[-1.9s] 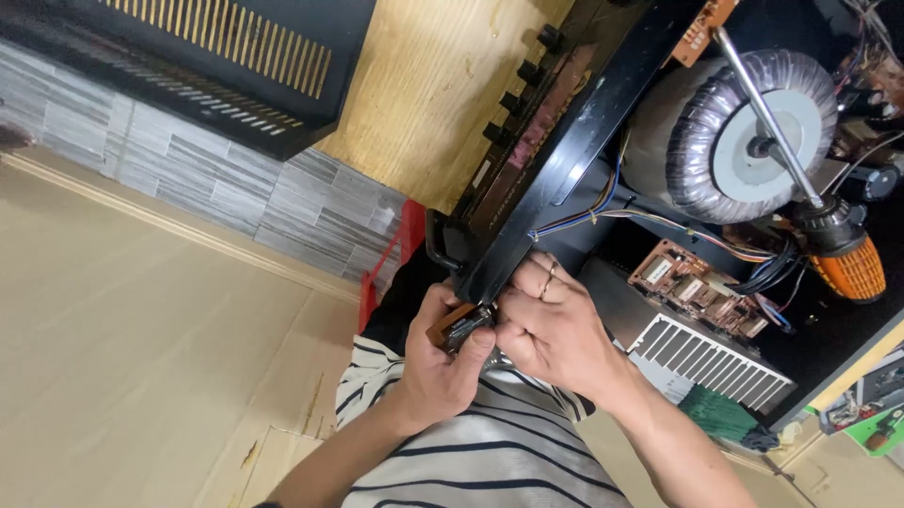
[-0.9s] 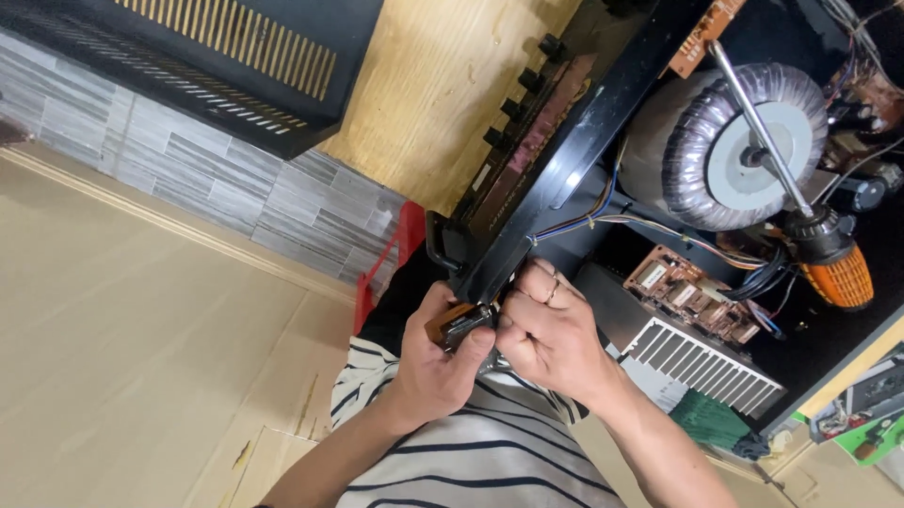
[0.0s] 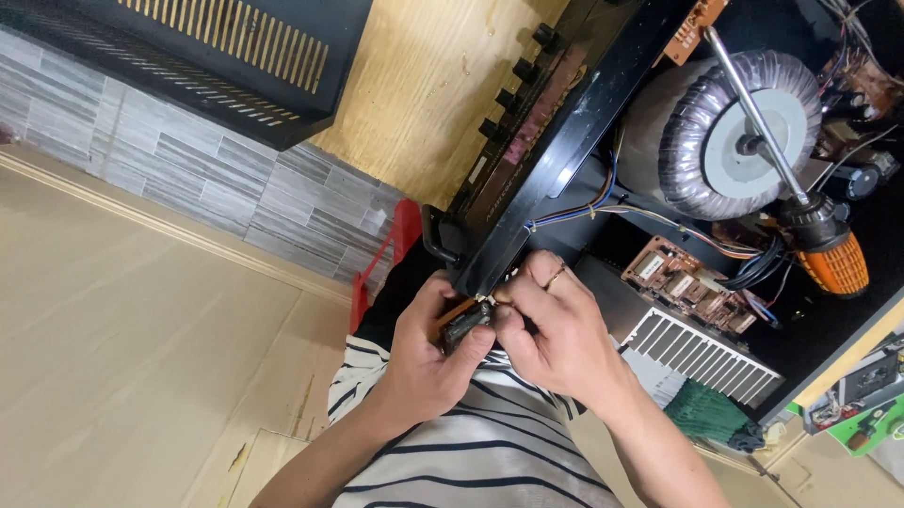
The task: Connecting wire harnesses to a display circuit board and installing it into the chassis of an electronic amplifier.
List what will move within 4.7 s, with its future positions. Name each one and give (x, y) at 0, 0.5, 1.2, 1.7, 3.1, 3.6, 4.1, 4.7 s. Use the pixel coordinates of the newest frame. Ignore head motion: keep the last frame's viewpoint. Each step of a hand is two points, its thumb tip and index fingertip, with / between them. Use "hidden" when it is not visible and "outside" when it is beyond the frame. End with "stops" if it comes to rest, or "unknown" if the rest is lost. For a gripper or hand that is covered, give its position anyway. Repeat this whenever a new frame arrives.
thin colored wire harness: (499, 296) (492, 304) (494, 304) (499, 305) (520, 277) (518, 274) (505, 292) (508, 281)
left hand: (486, 329)/(476, 308) (478, 335)/(468, 300) (471, 335)/(460, 310) (481, 336)/(459, 312) (474, 354)/(461, 308) (471, 350)/(462, 310) (476, 345)/(468, 292) (475, 345)/(471, 304)

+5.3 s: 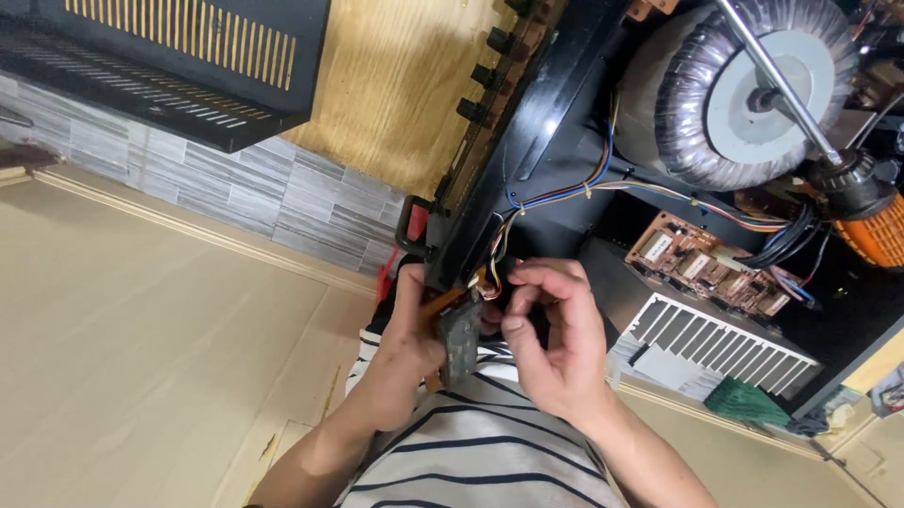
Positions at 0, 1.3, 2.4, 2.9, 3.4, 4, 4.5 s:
brown display circuit board: (455, 327) (471, 338) (583, 358) (590, 341) (601, 360) (592, 358) (475, 346)
thin colored wire harness: (493, 275) (510, 280) (510, 280) (518, 285) (511, 305) (528, 318) (528, 318)
left hand: (450, 346)/(457, 284) (414, 287)/(454, 272) (497, 352)/(500, 296) (519, 308)/(527, 287) (510, 315)/(524, 317) (515, 375)/(515, 397) (449, 363)/(461, 354)
right hand: (515, 312)/(520, 277) (519, 383)/(518, 333) (589, 429)/(522, 348) (620, 398)/(523, 349) (619, 413)/(534, 370) (619, 426)/(526, 354) (478, 418)/(536, 341)

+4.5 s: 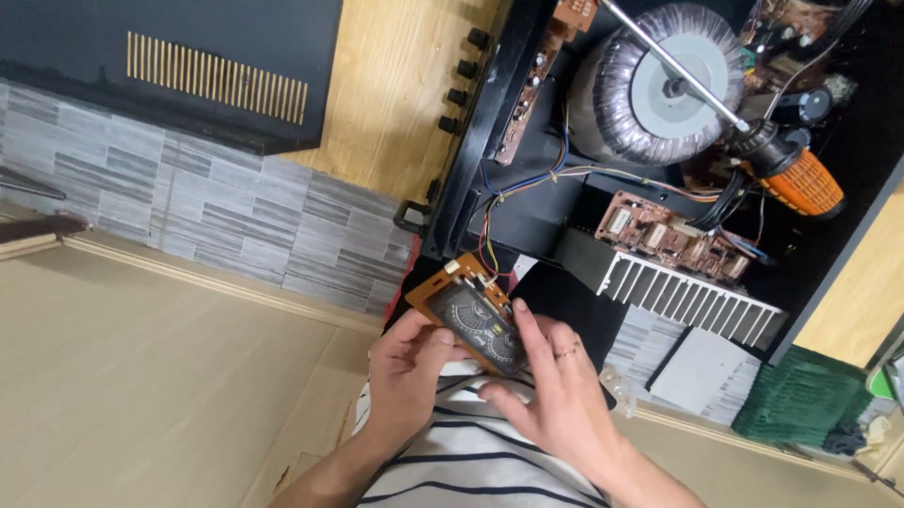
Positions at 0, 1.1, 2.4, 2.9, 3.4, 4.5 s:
brown display circuit board: (470, 319) (485, 312) (449, 159) (459, 154) stops
thin colored wire harness: (487, 251) (487, 251) (488, 211) (500, 206) (495, 213) (495, 214)
left hand: (447, 334)/(459, 327) (450, 319)/(461, 273) (411, 118)/(458, 101) (423, 119)/(465, 104) (426, 120)/(475, 113) (423, 119)/(465, 113)
right hand: (480, 389)/(523, 307) (491, 338)/(488, 324) (510, 220)/(520, 227) (516, 229)/(533, 225) (509, 239)/(539, 222) (505, 243)/(544, 218)

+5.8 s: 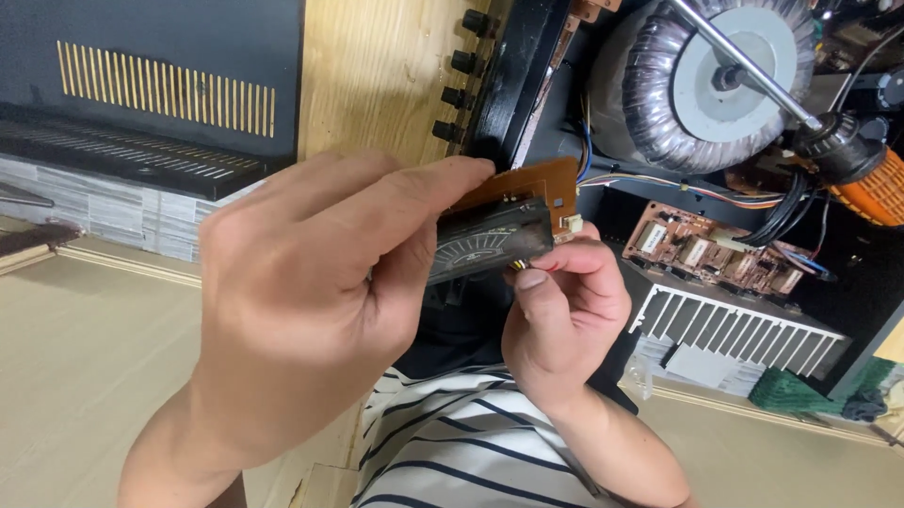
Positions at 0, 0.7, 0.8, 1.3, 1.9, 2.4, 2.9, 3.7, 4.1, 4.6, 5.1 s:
brown display circuit board: (480, 226) (481, 227) (482, 227) (483, 235) (478, 235) (470, 204) (538, 158) (488, 149) (490, 150) stops
thin colored wire harness: (520, 265) (510, 267) (509, 267) (521, 266) (504, 264) (513, 256) (540, 239) (558, 240) (558, 252) (564, 243) (561, 253)
left hand: (407, 191)/(473, 167) (393, 194)/(472, 176) (391, 199)/(469, 181) (383, 206)/(469, 186) (383, 239)/(455, 215) (394, 183)/(452, 165) (520, 71)/(543, 79) (561, 227)/(533, 270) (530, 224)/(544, 258) (576, 231)/(552, 269) (544, 233)/(544, 269)
right hand: (527, 268)/(541, 269) (530, 278)/(525, 269) (524, 275)/(527, 268) (525, 274)/(549, 258) (507, 268)/(527, 268) (521, 265)/(541, 264) (555, 253)/(557, 257) (552, 256)/(559, 255) (560, 258)/(558, 263) (561, 270)/(561, 265) (571, 264)/(566, 268)

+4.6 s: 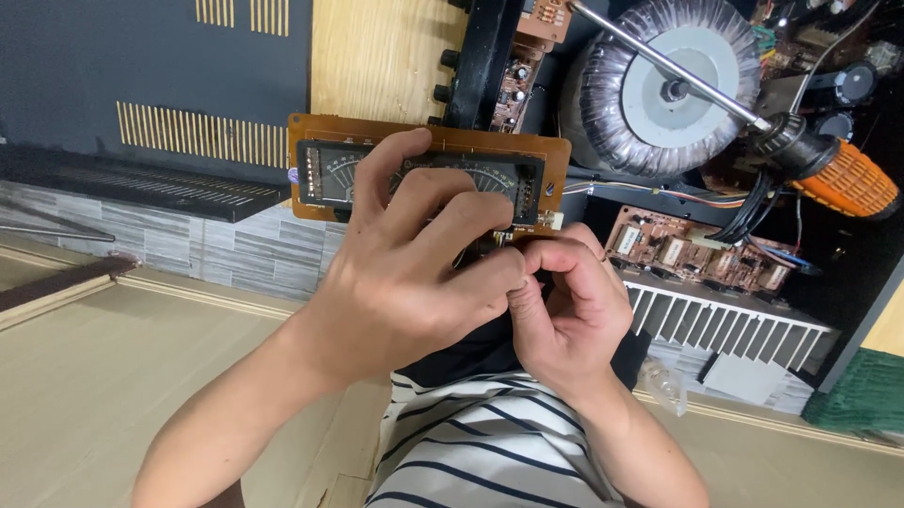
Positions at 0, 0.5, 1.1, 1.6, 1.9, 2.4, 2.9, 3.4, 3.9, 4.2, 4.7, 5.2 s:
brown display circuit board: (429, 172) (427, 177) (433, 181) (435, 187) (435, 187) (435, 187) (435, 187) (435, 187) (435, 187) (435, 187) (435, 187) (383, 264)
thin colored wire harness: (511, 246) (508, 254) (507, 250) (496, 263) (495, 271) (498, 266) (501, 263) (493, 287) (491, 266) (492, 279) (486, 270) (455, 280)
left hand: (508, 234)/(490, 266) (481, 237)/(483, 267) (519, 234)/(511, 267) (470, 232)/(473, 252) (475, 282)/(471, 281) (487, 261)/(477, 293) (475, 323)/(488, 293) (483, 282)/(475, 294) (489, 333)/(509, 294) (487, 284)/(474, 284) (459, 243)/(469, 114) (416, 311)/(351, 218)
right hand: (516, 270)/(522, 267) (524, 265)/(526, 269) (522, 277)/(522, 265) (514, 264)/(514, 269) (510, 271)/(514, 273) (513, 283)/(512, 277) (521, 279)/(513, 276) (504, 283)/(508, 284) (518, 281)/(507, 278) (510, 276)/(509, 283) (506, 278)/(509, 285) (461, 288)/(467, 291)

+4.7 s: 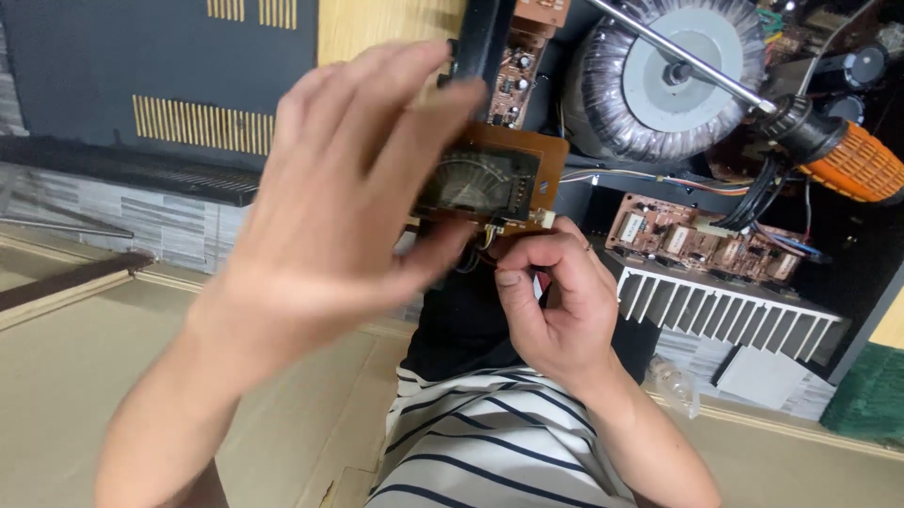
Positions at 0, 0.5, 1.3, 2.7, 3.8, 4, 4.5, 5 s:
brown display circuit board: (463, 176) (390, 242) (362, 261) (373, 240) (380, 238) stops
thin colored wire harness: (489, 254) (458, 265) (462, 227) (457, 227) (458, 237) (458, 250) stops
left hand: (461, 224)/(469, 93) (419, 292)/(356, 200) (366, 299)/(323, 268) (369, 282)/(357, 227) (375, 273)/(357, 233) (373, 274)/(364, 237) (376, 270)/(364, 229) (382, 267)/(370, 234)
right hand: (508, 261)/(512, 269) (464, 273)/(470, 276) (498, 209)/(503, 222) (468, 228)/(458, 229) (464, 224)/(465, 232) (463, 224)/(469, 242) (468, 217)/(476, 250) (471, 213)/(475, 239)

